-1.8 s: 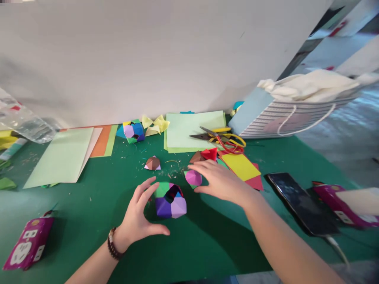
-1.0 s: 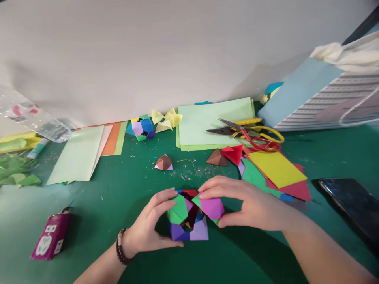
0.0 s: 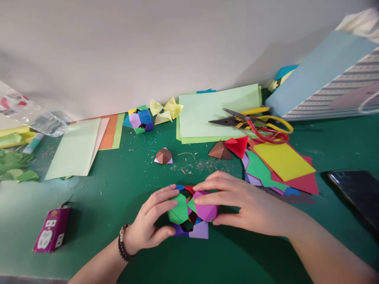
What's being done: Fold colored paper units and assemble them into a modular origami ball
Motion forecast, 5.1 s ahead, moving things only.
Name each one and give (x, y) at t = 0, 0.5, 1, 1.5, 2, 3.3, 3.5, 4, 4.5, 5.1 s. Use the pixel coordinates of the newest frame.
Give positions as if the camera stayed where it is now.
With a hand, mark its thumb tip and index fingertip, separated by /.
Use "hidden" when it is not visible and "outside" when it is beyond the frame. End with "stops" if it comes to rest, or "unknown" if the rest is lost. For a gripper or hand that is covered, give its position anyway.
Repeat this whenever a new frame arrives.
multicolored modular origami ball: (188, 212) (187, 213) (187, 214) (186, 211) (178, 206) (175, 218) (173, 216) (170, 208) (177, 203) (179, 189)
magenta origami unit with green tabs: (205, 207) (203, 208) (202, 207) (198, 205) (186, 189) (191, 210) (193, 209) (188, 199) (196, 186) (202, 182)
dark purple origami unit: (180, 231) (177, 231) (177, 231) (176, 227) (156, 206) (163, 193) (162, 192) hidden hidden hidden
left hand: (176, 238)/(178, 204) (172, 221)/(179, 205) (171, 221)/(178, 206) (169, 217)/(174, 197) (167, 228)/(166, 174) (161, 200)/(172, 189) (157, 201)/(168, 182) (162, 210)/(168, 181) (144, 184)/(169, 184) (158, 182)/(179, 190)
right hand: (212, 221)/(192, 203) (208, 221)/(190, 205) (206, 220)/(189, 204) (202, 219)/(186, 198) (201, 194)/(187, 176) (193, 224)/(181, 198) (193, 222)/(181, 195) (189, 208)/(179, 186) (193, 175)/(182, 176) (195, 169)/(193, 178)

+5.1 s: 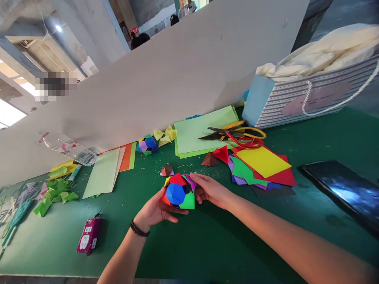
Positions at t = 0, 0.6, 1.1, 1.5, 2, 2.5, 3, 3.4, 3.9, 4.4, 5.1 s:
multicolored modular origami ball: (179, 192) (180, 192) (183, 202) (179, 205) (180, 204) (180, 204) (180, 204) (180, 208) (179, 202) stops
magenta origami unit with green tabs: (190, 182) (191, 180) (194, 199) (193, 199) (199, 182) (199, 178) stops
brown origami unit with lavender tabs: (166, 170) (166, 170) (166, 170) (166, 170) (166, 170) (166, 170) (166, 170) (167, 172) (195, 190) (192, 193) (190, 193)
left hand: (164, 187)/(181, 194) (165, 187)/(181, 193) (180, 221)/(179, 184) (177, 234)/(177, 183) (157, 185)/(162, 178) (175, 221)/(168, 179) (182, 235)/(177, 185) (175, 230)/(175, 185) (180, 221)/(172, 185) (182, 218)/(172, 187) (183, 217)/(170, 188)
right hand: (186, 174)/(188, 182) (188, 177)/(184, 178) (198, 209)/(185, 193) (193, 206)/(187, 190) (197, 182)/(195, 178) (198, 178)/(197, 173) (182, 177)/(177, 169) (169, 175)/(164, 170) (195, 200)/(189, 184) (193, 204)/(187, 187) (188, 203)/(185, 187)

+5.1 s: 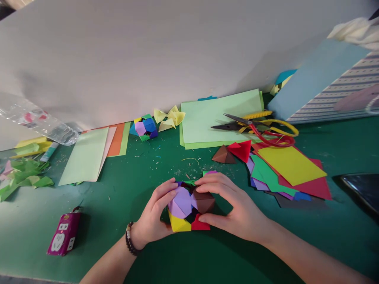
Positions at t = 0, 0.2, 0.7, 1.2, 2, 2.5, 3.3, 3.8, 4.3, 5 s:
multicolored modular origami ball: (188, 207) (189, 208) (189, 210) (181, 211) (180, 207) (177, 203) (178, 202) (179, 203) (181, 205) (182, 206)
brown origami unit with lavender tabs: (204, 201) (203, 202) (202, 205) (196, 203) (192, 207) (193, 205) (188, 201) (189, 203) (193, 208) (192, 208)
left hand: (188, 228)/(177, 193) (188, 228)/(177, 192) (192, 234)/(178, 195) (177, 230)/(176, 181) (187, 231)/(185, 204) (174, 220)/(183, 202) (171, 218)/(180, 196) (176, 227)/(178, 192) (189, 240)/(181, 203) (189, 237)/(184, 197)
right hand: (198, 214)/(196, 192) (198, 213)/(196, 193) (197, 217)/(195, 197) (201, 209)/(190, 188) (197, 217)/(181, 203) (195, 215)/(183, 200) (194, 210)/(179, 192) (190, 213)/(180, 195) (198, 216)/(190, 205) (193, 217)/(190, 204)

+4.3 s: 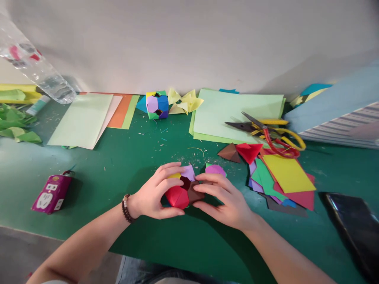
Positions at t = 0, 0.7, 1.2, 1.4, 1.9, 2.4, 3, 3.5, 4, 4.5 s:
multicolored modular origami ball: (182, 188) (185, 189) (171, 189) (174, 195) (192, 183) (189, 178) (188, 177) (185, 179) (180, 189) (182, 194)
brown origami unit with lavender tabs: (195, 192) (195, 192) (183, 180) (188, 186) hidden hidden hidden hidden hidden hidden
dark purple origami unit: hidden hidden hidden hidden (202, 199) (198, 190) (197, 186) (192, 187) (180, 204) (181, 208)
left hand: (185, 219)/(187, 185) (186, 217)/(192, 181) (158, 163)/(171, 163) (163, 166)/(176, 169) (167, 182)/(173, 155) (180, 199)/(173, 156) (179, 199)/(173, 157) (177, 199)/(172, 156) (164, 204)/(175, 166) (167, 209)/(179, 166)
right hand: (197, 200)/(194, 189) (193, 200)/(193, 188) (193, 211)/(199, 170) (183, 218)/(191, 176) (202, 189)/(200, 161) (206, 191)/(198, 160) (194, 197)/(201, 161) (190, 199)/(195, 164) (234, 163)/(227, 155) (195, 202)/(190, 176)

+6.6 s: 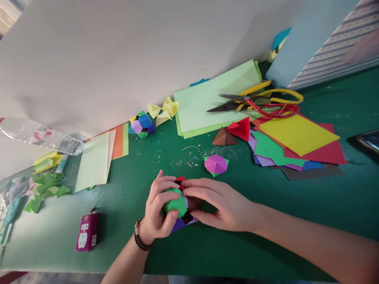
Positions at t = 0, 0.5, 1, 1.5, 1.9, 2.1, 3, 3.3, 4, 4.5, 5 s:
multicolored modular origami ball: (180, 204) (181, 203) (180, 204) (180, 206) (180, 192) (180, 190) (183, 193) (185, 193) (186, 195) (183, 195) (180, 193)
dark purple origami unit: (180, 224) (182, 222) (185, 223) (180, 222) (185, 197) (186, 196) (192, 195) (196, 193) (197, 194) (204, 195) (235, 184)
left hand: (177, 212)/(181, 198) (181, 213)/(183, 198) (184, 211)/(185, 198) (180, 212)/(180, 192) (189, 216)/(176, 175) (197, 216)/(175, 175) (196, 226)/(177, 175) (196, 228)/(179, 177) (197, 225)/(185, 181) (195, 223)/(184, 181) (192, 220)/(179, 178)
right hand: (194, 210)/(182, 195) (193, 209)/(181, 191) (192, 206)/(184, 195) (192, 196)/(186, 189) (199, 176)/(194, 170) (199, 188)/(195, 175) (202, 179)/(196, 172) (200, 194)/(194, 174) (202, 200)/(195, 182) (210, 205)/(206, 186) (232, 186)/(214, 169)

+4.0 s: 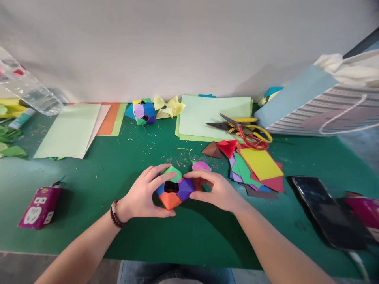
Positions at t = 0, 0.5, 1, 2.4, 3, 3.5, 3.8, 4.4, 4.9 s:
magenta origami unit with green tabs: (201, 167) (201, 167) (201, 167) (190, 185) (187, 183) (183, 179) stops
dark purple origami unit: (185, 189) (191, 190) (219, 187) (223, 187) stops
left hand: (176, 216)/(177, 175) (174, 214)/(177, 174) (173, 211)/(173, 170) (157, 177)/(165, 164) (160, 178)/(167, 166) (162, 178)/(166, 165) (164, 182)/(167, 167) (168, 192)/(169, 176) (175, 195)/(168, 175)
right hand: (187, 194)/(183, 178) (193, 200)/(193, 184) (216, 188)/(203, 171) (190, 198)/(183, 178) (187, 193)/(180, 176) (185, 187)/(177, 171) (184, 186)/(175, 172) (184, 187)/(176, 174) (181, 185)/(175, 173)

